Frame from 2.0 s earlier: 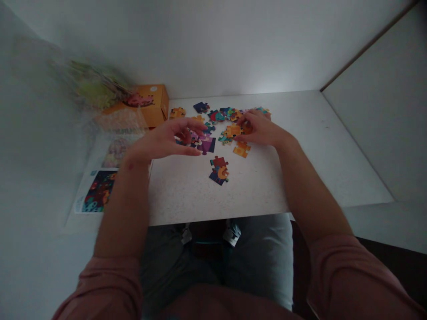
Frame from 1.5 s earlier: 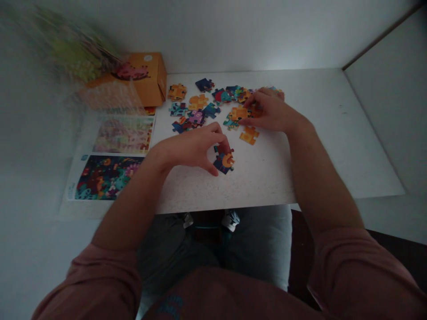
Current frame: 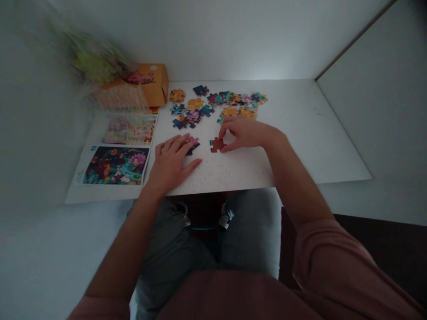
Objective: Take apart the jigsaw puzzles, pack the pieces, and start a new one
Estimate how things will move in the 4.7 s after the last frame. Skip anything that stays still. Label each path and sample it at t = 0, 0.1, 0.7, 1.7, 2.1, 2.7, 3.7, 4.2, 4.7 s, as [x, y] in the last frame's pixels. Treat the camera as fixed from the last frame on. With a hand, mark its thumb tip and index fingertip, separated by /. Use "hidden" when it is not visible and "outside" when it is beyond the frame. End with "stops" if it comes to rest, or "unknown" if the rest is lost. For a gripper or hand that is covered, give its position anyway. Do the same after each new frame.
navy and orange puzzle piece: [188, 148] [188, 152] [185, 156] stops
red-brown puzzle piece: [217, 144] [221, 153] hidden [286, 145] stops
orange patterned puzzle piece: [248, 114] [248, 114] [248, 114] [240, 115] [246, 121] [256, 120] [273, 131] [286, 139] [286, 139]
orange puzzle piece: [230, 112] [230, 112] [230, 112] [230, 112] [230, 112] [230, 112] [255, 119] [228, 135] [222, 155]
left hand: [199, 161]/[202, 142] [197, 163]/[203, 147] [198, 178]/[204, 155] [197, 177]/[193, 147] [198, 176]/[195, 146] stops
right hand: [225, 152]/[222, 141] [229, 159]/[227, 148] [253, 141]/[262, 127] [232, 119]/[236, 114] [255, 132]/[255, 122] [250, 124]/[256, 117] [257, 128]/[260, 116] [233, 142]/[230, 126] [236, 142]/[238, 126]

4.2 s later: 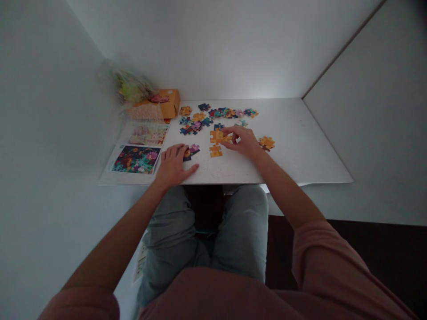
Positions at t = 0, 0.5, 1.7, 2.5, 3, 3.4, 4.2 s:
orange puzzle piece: [218, 137] [213, 152] stops
orange puzzle piece: [227, 139] [227, 140] [254, 127] [260, 134] stops
pale turquoise puzzle piece: [242, 124] [242, 124] [242, 124] [225, 130] [212, 148] stops
dark blue patterned puzzle piece: [219, 127] [219, 127] [219, 127] [219, 127] [217, 127] [217, 123] [200, 155]
right hand: [223, 144]/[222, 131] [228, 145]/[231, 132] [261, 125]/[264, 121] [231, 137]/[232, 128] [220, 133]/[224, 126] [220, 134]/[222, 123] [219, 137]/[218, 129]

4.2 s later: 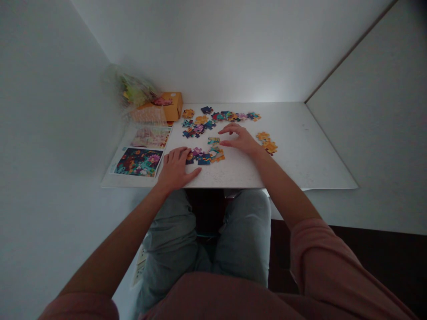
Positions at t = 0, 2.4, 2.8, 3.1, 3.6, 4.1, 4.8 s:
teal leafy puzzle piece: [213, 142] [204, 161] [204, 161] [204, 161] [204, 161] hidden hidden
blue puzzle piece: hidden [196, 129] [194, 143] [193, 149] [192, 163] stops

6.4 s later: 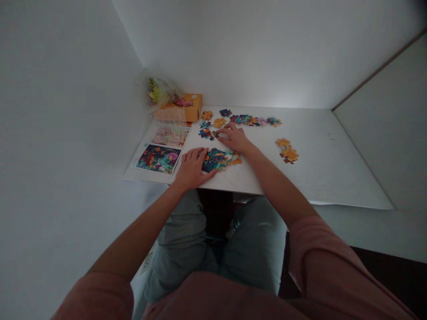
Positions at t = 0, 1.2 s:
dark multicolored puzzle piece: [213, 134] [287, 147]
right hand: [220, 139]/[218, 133] [297, 147]/[301, 142]

